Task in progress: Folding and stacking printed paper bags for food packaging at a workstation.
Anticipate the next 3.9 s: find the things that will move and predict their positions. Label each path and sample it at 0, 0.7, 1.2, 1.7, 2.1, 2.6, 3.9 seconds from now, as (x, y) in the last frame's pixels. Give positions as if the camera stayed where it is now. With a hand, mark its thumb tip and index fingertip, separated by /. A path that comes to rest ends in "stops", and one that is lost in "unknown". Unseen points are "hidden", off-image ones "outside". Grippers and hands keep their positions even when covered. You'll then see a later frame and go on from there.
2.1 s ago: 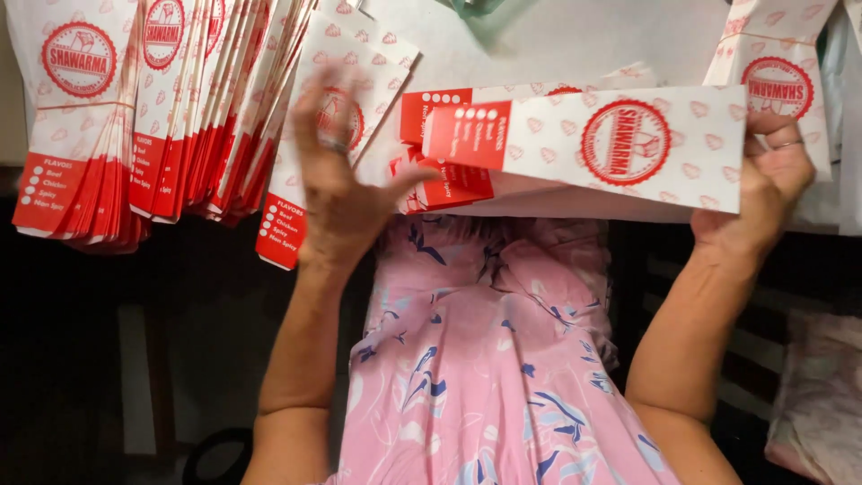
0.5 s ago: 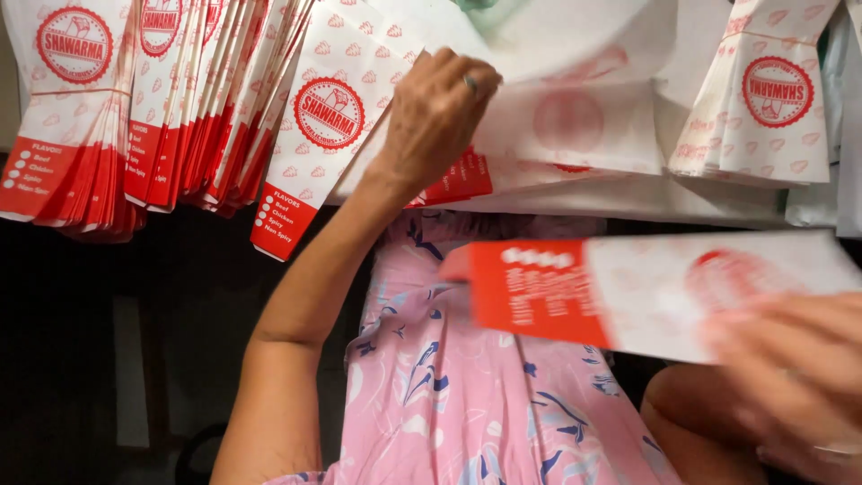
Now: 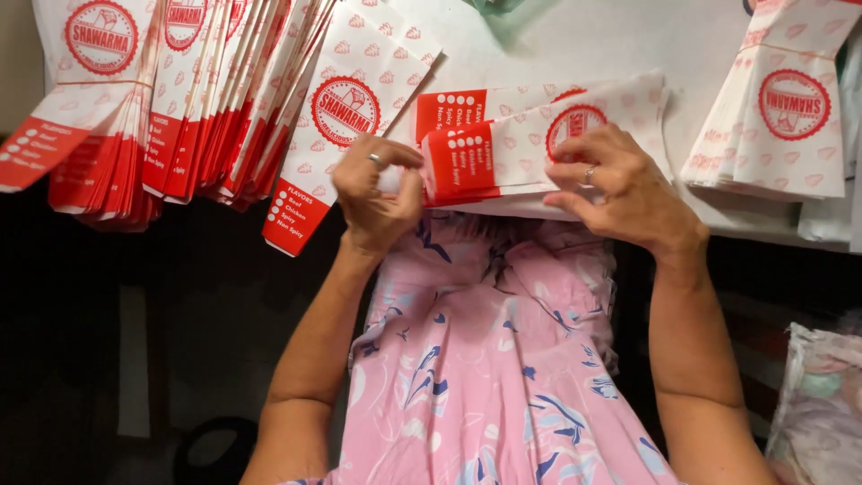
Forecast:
red and white shawarma paper bag: (341, 128) (341, 128) (346, 114) (472, 139) (495, 166) (530, 184) (586, 159)
left hand: (418, 172)/(427, 172) (479, 177)/(440, 86) (338, 124)/(337, 147) (397, 144)/(400, 136) (434, 167)/(428, 164) (493, 180)/(463, 171) (526, 65)/(508, 67)
right hand: (548, 200)/(554, 171) (530, 215)/(523, 111) (534, 192)/(531, 104) (566, 101)/(597, 57) (592, 131)/(613, 118) (607, 163)/(628, 118) (718, 211)/(718, 249)

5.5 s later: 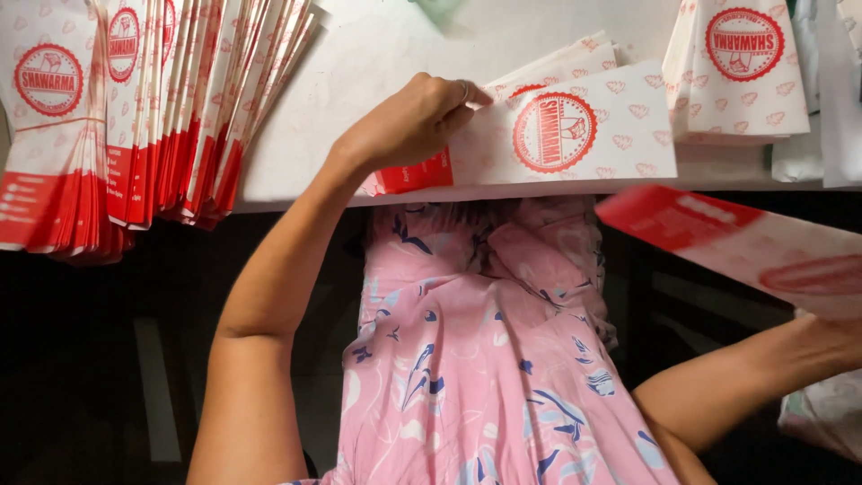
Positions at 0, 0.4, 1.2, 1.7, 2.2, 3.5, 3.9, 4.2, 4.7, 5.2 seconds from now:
red and white shawarma paper bag: (528, 137) (522, 116) (522, 116) (522, 116) (522, 116) (522, 116) (522, 116) hidden hidden hidden
red and white shawarma paper bag: hidden (671, 206) (496, 174) (482, 189) (354, 91) (321, 109) stops
red and white shawarma paper bag: hidden hidden hidden hidden (587, 107) (559, 142) (550, 138) (534, 75) (512, 123) hidden
red and white shawarma paper bag: hidden hidden hidden hidden hidden hidden hidden (546, 182) (613, 58) (500, 130)
left hand: (469, 104)/(485, 102) (424, 120)/(471, 84) (487, 212)/(517, 94) (463, 238)/(482, 139) (345, 144)/(322, 39) (501, 123)/(488, 119) (500, 136)/(482, 123) (461, 67)/(448, 60) (490, 160)/(478, 141) (339, 170)/(299, 137)

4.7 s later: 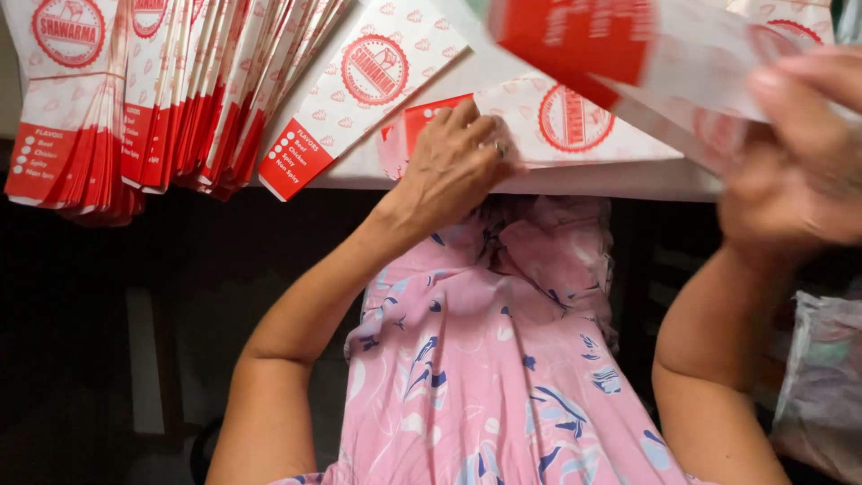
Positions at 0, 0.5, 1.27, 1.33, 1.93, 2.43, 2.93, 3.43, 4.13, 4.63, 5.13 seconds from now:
red and white shawarma paper bag: (361, 89) (355, 88) (506, 44) (563, 52) (573, 87) (536, 127) hidden hidden hidden hidden hidden
red and white shawarma paper bag: (680, 61) (533, 127) (550, 123) (550, 123) hidden hidden hidden hidden hidden hidden hidden
red and white shawarma paper bag: hidden hidden hidden hidden (622, 209) (652, 41) (539, 117) (525, 114) (532, 106) stops
red and white shawarma paper bag: hidden hidden hidden hidden hidden hidden hidden hidden hidden (152, 57) (107, 45)
left hand: (519, 157)/(508, 136) (361, 154)/(324, 118) (477, 99)/(446, 117) (502, 112)/(477, 125) (505, 39)/(502, 50) (530, 162)/(507, 154) (502, 205)/(487, 61) (449, 138)/(491, 47) (257, 17)/(245, 58) (172, 50)/(132, 43) (61, 11)/(73, 17)
right hand: (751, 82)/(707, 87) (542, 178)/(556, 140) (576, 136)/(612, 115) (564, 145)/(581, 131) (696, 262)/(648, 248) (710, 100)/(687, 89) (572, 203)/(539, 53) (575, 168)/(540, 52) (587, 133)/(576, 22) (597, 142)/(578, 51) (630, 81)/(606, 29)

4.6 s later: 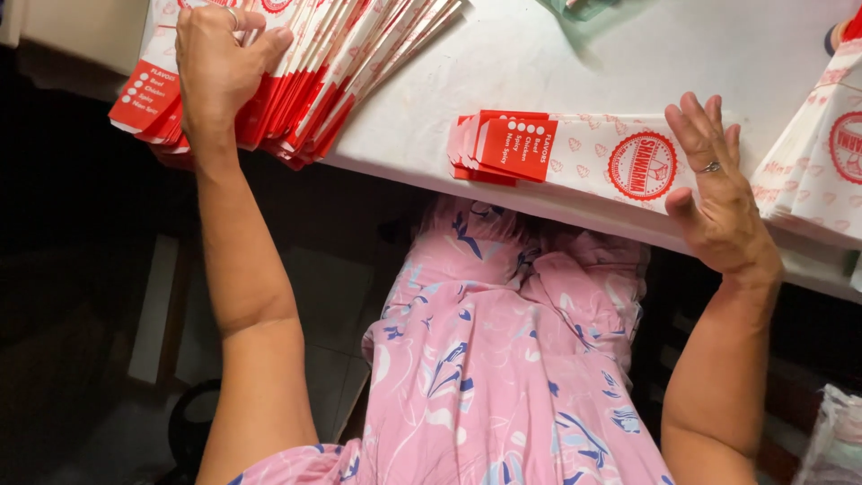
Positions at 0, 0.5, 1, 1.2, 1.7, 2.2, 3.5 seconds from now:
red and white shawarma paper bag: (263, 34) (258, 19) (619, 201) (604, 212) (573, 210) (560, 209) (433, 103)
left hand: (290, 32)/(256, 19) outside (557, 191)/(547, 187) (542, 237)/(573, 194) (507, 254)/(570, 156) (499, 254)/(555, 158) (597, 193)/(625, 157)
right hand: (676, 197)/(670, 110) (722, 148)/(705, 96) (689, 179)/(718, 154) (724, 178)/(717, 164) (683, 192)/(708, 183) (664, 199)/(685, 189) (772, 196)/(805, 177)

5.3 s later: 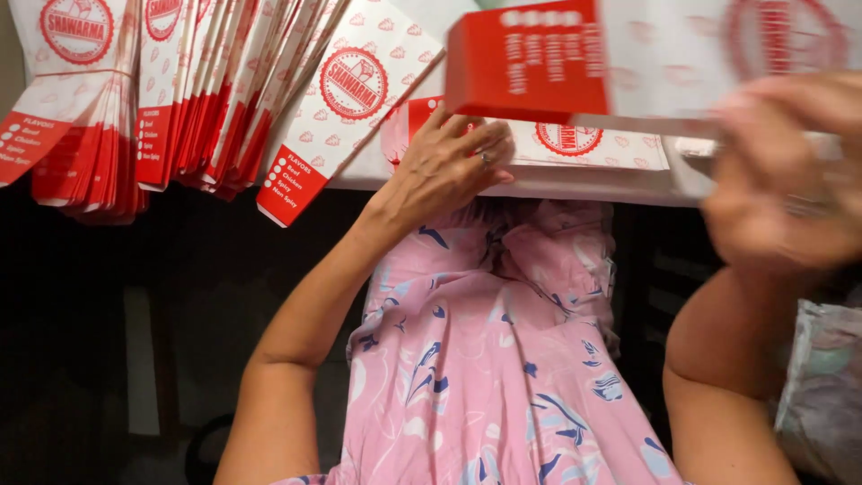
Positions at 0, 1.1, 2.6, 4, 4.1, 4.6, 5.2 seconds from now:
red and white shawarma paper bag: (343, 102) (398, 39) (618, 195) (612, 136) (612, 150) (586, 161) (517, 93)
red and white shawarma paper bag: (667, 61) (568, 109) (568, 109) (568, 109) (568, 109) (568, 109) hidden
left hand: (512, 173)/(502, 147) (370, 85)/(359, 106) (544, 163)/(541, 136) (532, 111)/(522, 88) (518, 108)/(545, 114) (506, 162)/(486, 161) (443, 112)/(427, 114)
right hand: (766, 113)/(727, 117) (621, 101)/(657, 36) (747, 165)/(791, 181) (804, 159)/(835, 185) (791, 149)/(822, 171) (744, 138)/(809, 104) (609, 214)/(597, 246)

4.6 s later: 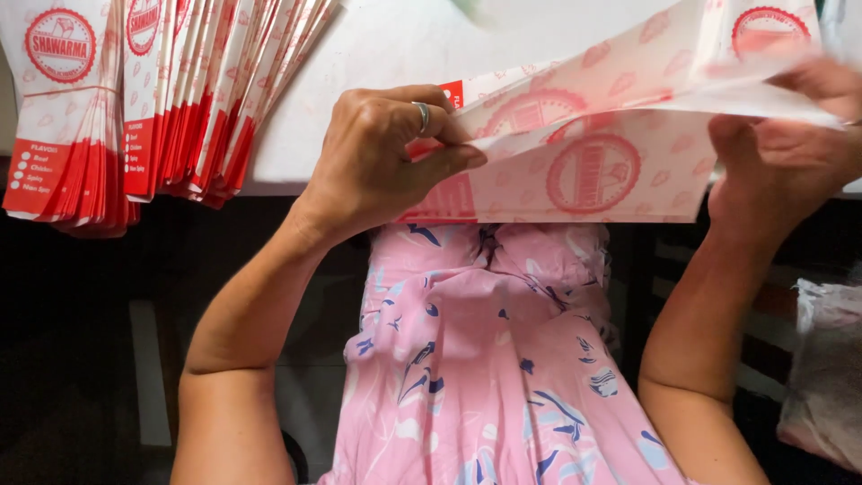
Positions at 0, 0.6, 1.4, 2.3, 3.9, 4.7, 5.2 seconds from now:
red and white shawarma paper bag: (566, 148) (477, 82) (363, 88) (277, 42) (541, 91) (548, 105) (548, 105)
red and white shawarma paper bag: hidden (557, 193) (516, 116) (486, 144) hidden hidden hidden
red and white shawarma paper bag: hidden hidden hidden hidden hidden (543, 203) (525, 223)
left hand: (482, 152)/(463, 153) (417, 107)/(402, 110) (357, 87)/(315, 91) (263, 25)/(261, 49) (505, 53)/(502, 33) (510, 201)/(507, 203) (538, 219)/(522, 209)
right hand: (721, 117)/(785, 79) (579, 196)/(572, 230) (532, 112)/(549, 99) (581, 101)/(562, 110) unknown

